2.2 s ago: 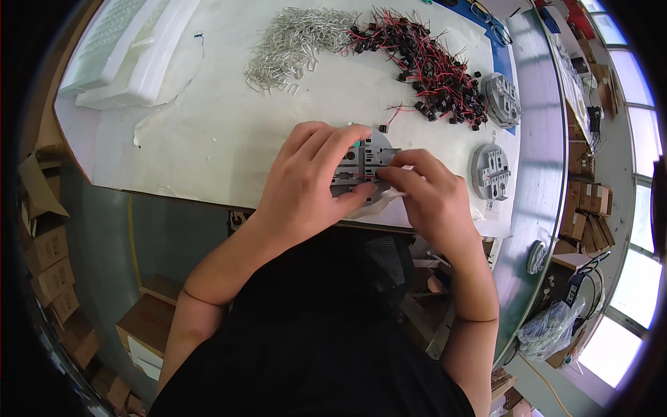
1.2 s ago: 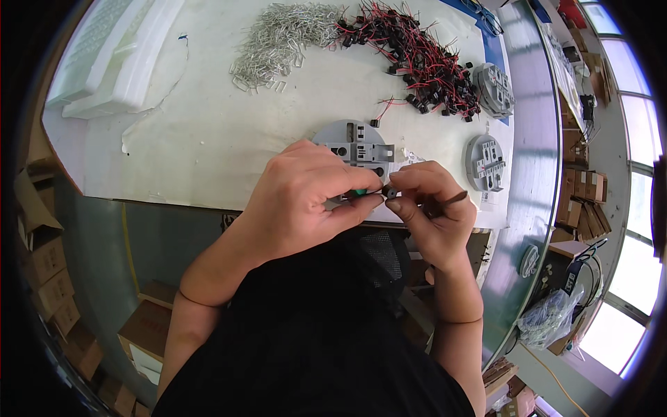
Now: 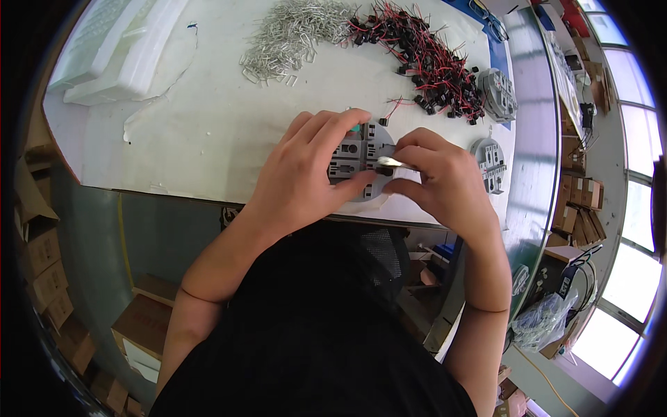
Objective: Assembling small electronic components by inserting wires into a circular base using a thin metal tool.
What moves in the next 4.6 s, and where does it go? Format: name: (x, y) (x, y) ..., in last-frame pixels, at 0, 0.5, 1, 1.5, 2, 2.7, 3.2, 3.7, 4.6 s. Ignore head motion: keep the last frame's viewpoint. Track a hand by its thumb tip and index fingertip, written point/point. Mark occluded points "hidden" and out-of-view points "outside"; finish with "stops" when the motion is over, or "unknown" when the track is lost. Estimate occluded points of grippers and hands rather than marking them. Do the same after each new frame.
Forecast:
thin flat screwdriver: (401, 165) (460, 193) (321, 74) (376, 72) (406, 111) (411, 107) (455, 155) (465, 166) (360, 171)
small green tool: (355, 128) (363, 131) (336, 136) (305, 143) (345, 141) (345, 144) hidden hidden hidden
round gray plastic base: (356, 160) (360, 161) (360, 168) (354, 168) (362, 170) (369, 169) (375, 172) (393, 173) (353, 162)
left hand: (361, 174)/(369, 120) (365, 176)/(372, 121) (366, 179)/(370, 133) (313, 150)/(320, 133) (341, 152)/(353, 124) (341, 156)/(357, 126) (357, 152)/(368, 135) (370, 188)/(387, 135) (329, 204)/(336, 108)
right hand: (402, 165)/(404, 168) (445, 173)/(406, 186) (319, 81)/(309, 67) (359, 95)/(360, 87) (382, 140)/(393, 136) (395, 126)/(405, 133) (436, 150)/(424, 157) (475, 150)/(443, 142) (368, 172)/(393, 181)

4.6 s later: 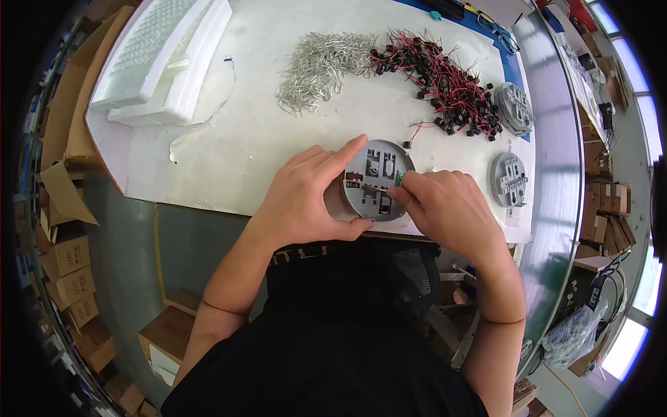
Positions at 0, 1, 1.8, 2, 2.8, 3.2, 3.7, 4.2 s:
thin flat screwdriver: (388, 191) (374, 190) (381, 188) (401, 188) (497, 188) (531, 189) (418, 130) (460, 171)
small green tool: hidden hidden hidden hidden (341, 167) (346, 161) (363, 158) (383, 155)
round gray plastic base: (377, 180) (376, 180) (376, 183) (379, 184) (564, 212) (557, 264) stops
round gray plastic base: (509, 180) (509, 180) (509, 180) (509, 180) (509, 180) (498, 177) (376, 186) (380, 178)
black buzzer with wires: (407, 144) (407, 144) (407, 144) (407, 144) (407, 144) (407, 144) (419, 145) (428, 182)
left hand: (361, 221)/(364, 134) (359, 222)/(369, 137) (353, 214)/(362, 137) (348, 196)/(352, 145) (347, 192)/(347, 163) (359, 202)/(356, 152) (365, 225)/(377, 160) (399, 189)/(396, 146)
right hand: (394, 191)/(418, 198) (388, 196)/(411, 202) (389, 193)/(407, 198) (388, 208)/(398, 195) (573, 206)/(574, 213) (517, 194)/(512, 210) (410, 141)/(419, 135) (436, 173)/(424, 161)

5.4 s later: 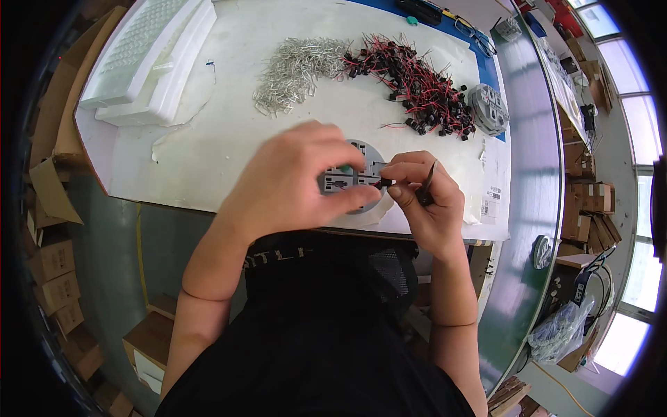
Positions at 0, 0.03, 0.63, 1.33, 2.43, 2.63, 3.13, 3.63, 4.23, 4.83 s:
thin flat screwdriver: (427, 185) (427, 185) (375, 185) (397, 190) (438, 192) (443, 144) (337, 84) (386, 96) (348, 122) (395, 120)
small green tool: (345, 169) (355, 181) (351, 166) (347, 150) hidden hidden hidden hidden (344, 152) hidden
bunch of U-shaped metal clips: hidden hidden hidden hidden (273, 99) (273, 99) (284, 97) (310, 107) stops
left hand: (361, 187)/(347, 171) (365, 190)/(352, 175) (348, 187)/(341, 182) (360, 181)/(353, 146) (362, 183)/(356, 146) (361, 183)/(358, 145) (279, 120)/(278, 86) (285, 121)/(290, 100) (347, 216)/(353, 159) (351, 217)/(348, 156)
right hand: (387, 185)/(388, 167) (387, 186)/(388, 169) (390, 192)/(384, 183) (389, 194)/(384, 186) (436, 166)/(400, 189) (423, 121)/(398, 145) (330, 100)/(339, 94) (374, 111)/(377, 109) (369, 136)/(361, 128) (379, 146)/(384, 147)

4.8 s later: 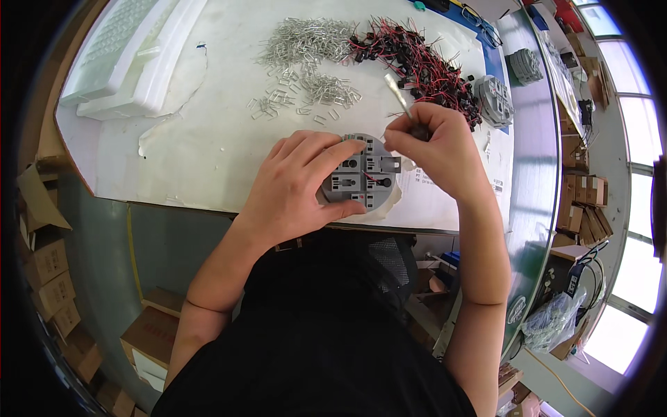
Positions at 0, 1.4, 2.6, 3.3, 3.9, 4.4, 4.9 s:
thin flat screwdriver: (406, 109) (385, 119) (398, 103) (393, 179) (379, 181) (378, 180) (367, 176)
round gray plastic base: (359, 174) (357, 175) (376, 179) (388, 181) (382, 174) stops
left hand: (358, 210)/(357, 146) (359, 209)/(355, 147) (371, 163)/(372, 134) (367, 219)/(364, 140) (368, 218)/(361, 131) stops
right hand: (389, 136)/(393, 137) (372, 143)/(380, 146) (402, 110)/(387, 132) (409, 183)/(417, 191) (391, 187)/(410, 198) (392, 184)/(411, 194) (387, 187)/(405, 195)

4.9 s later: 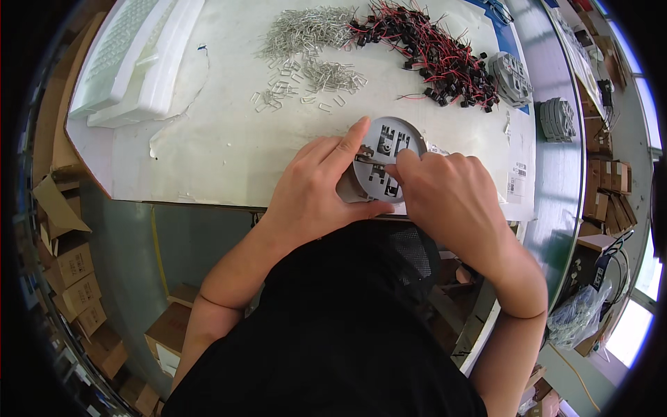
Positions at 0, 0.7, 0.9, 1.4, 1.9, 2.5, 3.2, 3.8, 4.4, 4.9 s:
thin flat screwdriver: (379, 165) (388, 165) (404, 168) (599, 216) (558, 177) (560, 82) (540, 106) hidden hidden (439, 138)
small green tool: hidden hidden hidden (360, 149) (463, 93) (538, 60) hidden hidden (315, 147) (329, 126)
round gray plastic base: (390, 160) (387, 161) (394, 161) (590, 195) (577, 256) stops
stack of round gray bases: (554, 120) (554, 120) (554, 120) (554, 120) (585, 182) (562, 75) (533, 79) (522, 85) stops
round gray plastic base: hidden hidden hidden hidden hidden hidden hidden (525, 69) (531, 63) (382, 149)
left hand: (385, 209)/(367, 117) (377, 209)/(364, 117) (356, 188)/(360, 123) (363, 156)/(364, 146) (559, 146)/(554, 143) (548, 56)/(538, 55) (529, 110)/(520, 106) (336, 164)/(338, 152) (325, 164)/(319, 135) (379, 193)/(361, 94)
right hand: (400, 176)/(420, 183) (404, 176)/(423, 177) (389, 196)/(409, 177) (590, 204)/(588, 203) (568, 164)/(555, 164) (552, 61)/(540, 63) (541, 75)/(530, 85) (552, 70)/(552, 101) (557, 83)/(555, 101) (421, 136)/(436, 157)

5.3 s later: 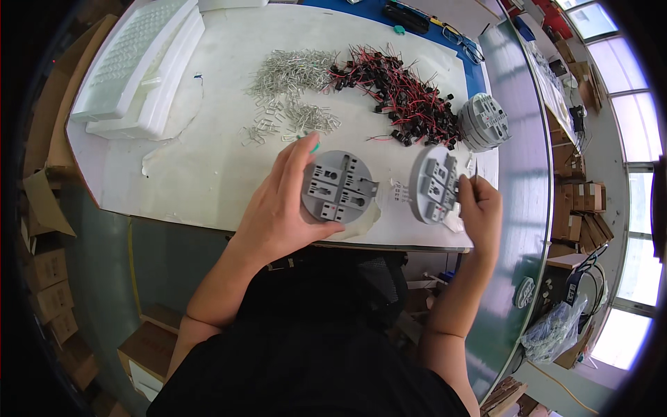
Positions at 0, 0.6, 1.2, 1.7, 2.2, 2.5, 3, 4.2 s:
thin flat screwdriver: (475, 175) (395, 120) (426, 214) (421, 226) (425, 218) (404, 219) (355, 211) (445, 195)
small green tool: (315, 147) (325, 157) (352, 195) (331, 212) (347, 204) (341, 194) (333, 180) (317, 185)
black buzzer with wires: (396, 134) (406, 134) (377, 198) (372, 219) (375, 210) (366, 207) (358, 203) (363, 207)
left hand: (339, 229)/(315, 136) (340, 232)/(323, 145) (367, 213)/(364, 197) (339, 226)/(340, 217) (352, 223)/(349, 201) (339, 213)/(343, 198) (331, 209)/(341, 191) (324, 201)/(327, 176)
right hand: (454, 178)/(453, 195) (399, 137)/(402, 126) (374, 207)/(382, 196) (370, 224)/(374, 210) (371, 215)/(377, 201) (369, 214)/(371, 200) (376, 216)/(370, 210) (434, 173)/(406, 199)

